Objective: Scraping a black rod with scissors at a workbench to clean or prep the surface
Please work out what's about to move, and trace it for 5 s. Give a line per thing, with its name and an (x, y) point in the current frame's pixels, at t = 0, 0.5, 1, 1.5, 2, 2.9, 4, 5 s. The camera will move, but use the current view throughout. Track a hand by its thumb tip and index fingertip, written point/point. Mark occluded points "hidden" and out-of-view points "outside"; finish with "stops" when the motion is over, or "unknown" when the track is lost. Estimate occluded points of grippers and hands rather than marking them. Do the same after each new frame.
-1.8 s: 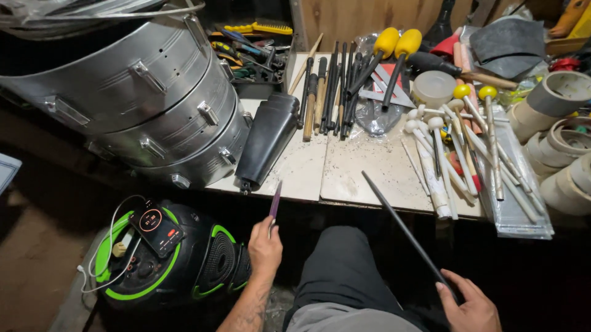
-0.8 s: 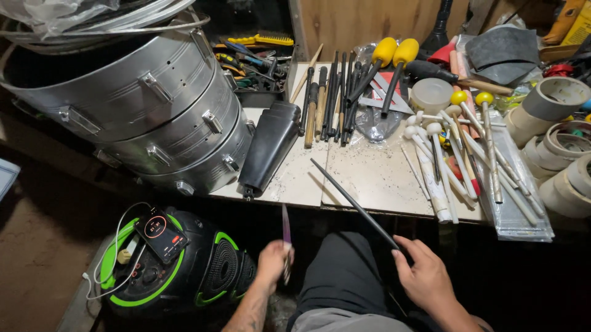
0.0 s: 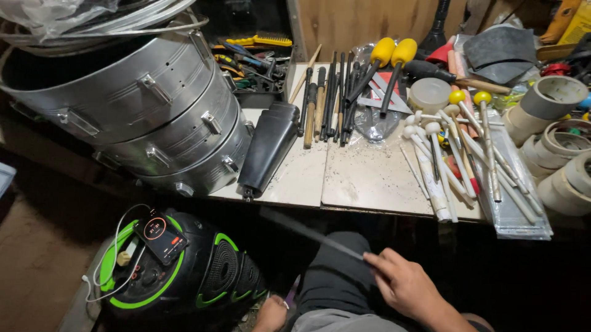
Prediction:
long black rod: (323, 240) (369, 240) (411, 240) (425, 232) (432, 242) (414, 243) (423, 253) (427, 260)
purple scissor blade with pale handle: (290, 298) (292, 293) (297, 234) (300, 225) (299, 225) (356, 201) (359, 198) (377, 200)
left hand: (283, 306)/(286, 307) (282, 306)/(283, 307) (293, 251)/(295, 248) (307, 239)/(311, 233) (306, 220)/(312, 238) (352, 211)/(349, 216) (364, 202)/(351, 212) (378, 206)/(382, 192)
right hand: (374, 272)/(365, 256) (387, 289)/(373, 275) (449, 292)/(448, 274) (459, 293)/(461, 274) (461, 298)/(466, 282) (452, 300)/(455, 278) (470, 311)/(465, 300) (468, 317)/(463, 292)

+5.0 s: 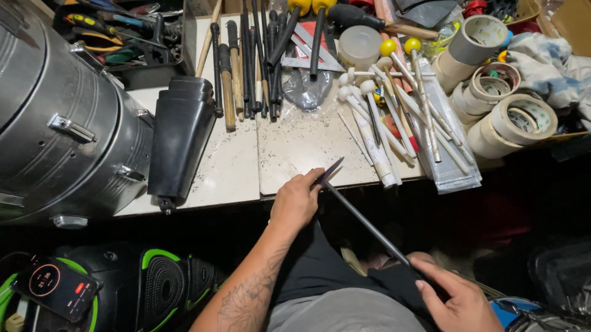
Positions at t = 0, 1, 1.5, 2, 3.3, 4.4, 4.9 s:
long black rod: (377, 234) (367, 225) (366, 222) (367, 220) (372, 227) (370, 218) (372, 217)
purple scissor blade with pale handle: (319, 181) (343, 201) (325, 195) (313, 174) (302, 176) (318, 183) (337, 203)
left hand: (321, 187)/(323, 170) (339, 213)/(348, 189) (322, 209)/(346, 174) (314, 180)/(316, 164) (304, 189)/(301, 165) (318, 192)/(329, 174) (334, 216)/(351, 194)
right hand: (421, 284)/(413, 259) (418, 283)/(410, 259) (415, 280)/(407, 256) (415, 278)/(409, 252) (414, 278)/(410, 253) (417, 272)/(413, 252) (413, 268)/(410, 249)

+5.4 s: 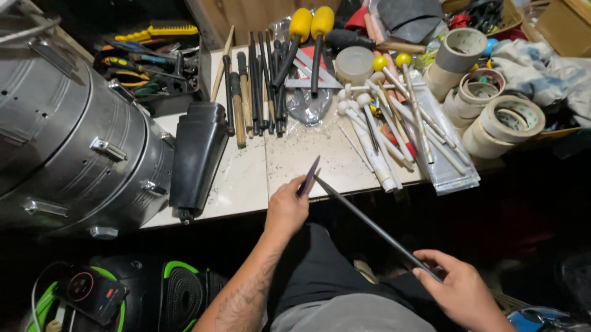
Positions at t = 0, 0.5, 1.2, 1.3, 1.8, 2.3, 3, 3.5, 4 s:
long black rod: (377, 228) (370, 227) (368, 225) (367, 224) (366, 221) (372, 223) (357, 222) stops
purple scissor blade with pale handle: (303, 187) (322, 197) (341, 205) (318, 192) (352, 215) (312, 204) (315, 196) (345, 214) (325, 208)
left hand: (304, 195)/(305, 177) (316, 206)/(332, 180) (334, 220)/(340, 202) (317, 201)/(321, 184) (347, 230)/(354, 211) (311, 215)/(310, 197) (312, 205)/(321, 186) (336, 234)/(344, 209) (323, 221)/(332, 200)
right hand: (418, 271)/(414, 258) (416, 268)/(409, 253) (414, 265)/(405, 253) (412, 266)/(402, 253) (411, 260)/(402, 249) (416, 264)/(408, 248) (401, 262)/(393, 246) stops

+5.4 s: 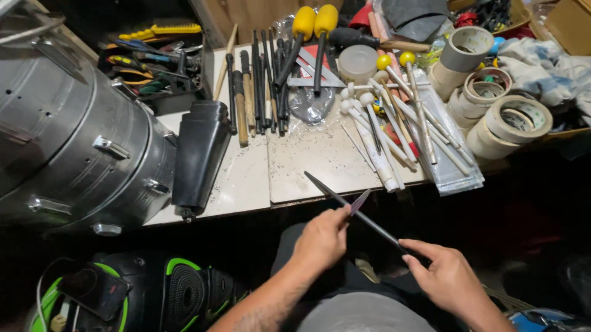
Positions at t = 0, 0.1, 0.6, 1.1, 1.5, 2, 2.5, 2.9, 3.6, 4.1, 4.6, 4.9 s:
purple scissor blade with pale handle: (350, 213) (325, 203) (349, 213) (330, 206) (330, 199) (334, 210) (301, 181) (305, 180) (317, 190) (307, 178) (311, 182) (326, 191)
left hand: (346, 225)/(350, 208) (322, 212)/(337, 187) (340, 233)/(353, 209) (329, 217)/(340, 194) (329, 211)/(330, 194) (332, 220)/(342, 204) (300, 188)/(303, 175) (305, 187)/(309, 173) (310, 209)/(328, 178) (306, 185)/(310, 173) (308, 195)/(317, 174) (318, 209)/(338, 175)

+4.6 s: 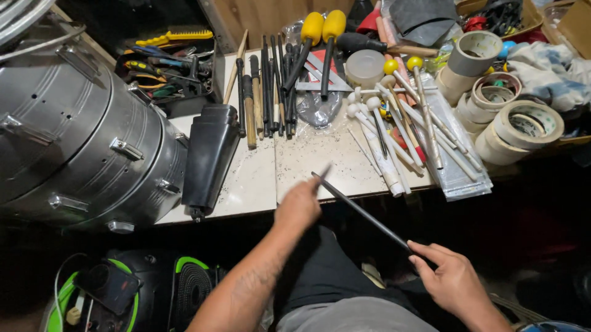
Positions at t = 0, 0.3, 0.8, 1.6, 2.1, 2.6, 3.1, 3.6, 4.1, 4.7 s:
purple scissor blade with pale handle: (316, 187) (331, 197) (315, 187) (373, 228) (300, 183) (307, 185) (325, 189) (308, 190) (326, 199) (328, 198)
left hand: (312, 200)/(322, 179) (323, 214)/(343, 181) (314, 195)/(319, 180) (370, 240)/(374, 223) (300, 194)/(300, 174) (307, 189)/(308, 175) (322, 199)/(326, 183) (306, 198)/(306, 182) (325, 208)/(332, 195) (328, 205)/(332, 192)
right hand: (414, 258)/(410, 245) (412, 261)/(407, 247) (410, 263)/(405, 246) (404, 262)/(399, 245) (411, 271)/(410, 256) (413, 264)/(409, 248) (420, 261)/(413, 248) (417, 261)/(412, 248) (411, 264)/(407, 245) (409, 269)/(404, 246)

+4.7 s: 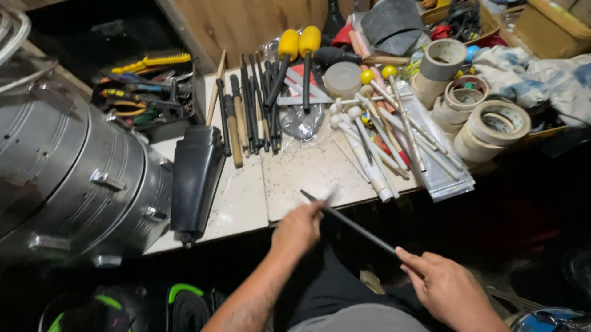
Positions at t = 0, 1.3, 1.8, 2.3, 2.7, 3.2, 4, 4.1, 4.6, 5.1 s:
long black rod: (360, 230) (358, 225) (357, 227) (357, 225) (356, 225) (352, 224) (367, 204) (370, 219) (345, 228) (367, 234)
purple scissor blade with pale handle: (319, 209) (308, 198) (307, 199) (310, 199) (320, 209) (316, 211) (297, 199) (293, 198) (296, 219) (302, 205)
left hand: (320, 216)/(323, 203) (309, 205)/(309, 192) (308, 206)/(308, 192) (309, 207)/(310, 193) (317, 219)/(327, 202) (309, 230)/(326, 195) (303, 202)/(302, 191) (297, 200)/(296, 187) (301, 216)/(297, 215) (303, 208)/(302, 201)
right hand: (405, 272)/(397, 250) (399, 258)/(395, 245) (398, 258)/(394, 247) (397, 253)/(390, 246) (397, 251)/(386, 249) (393, 255)/(389, 246) (410, 242)/(408, 230) (409, 251)/(404, 234) (394, 266)/(389, 246) (416, 276)/(413, 255)

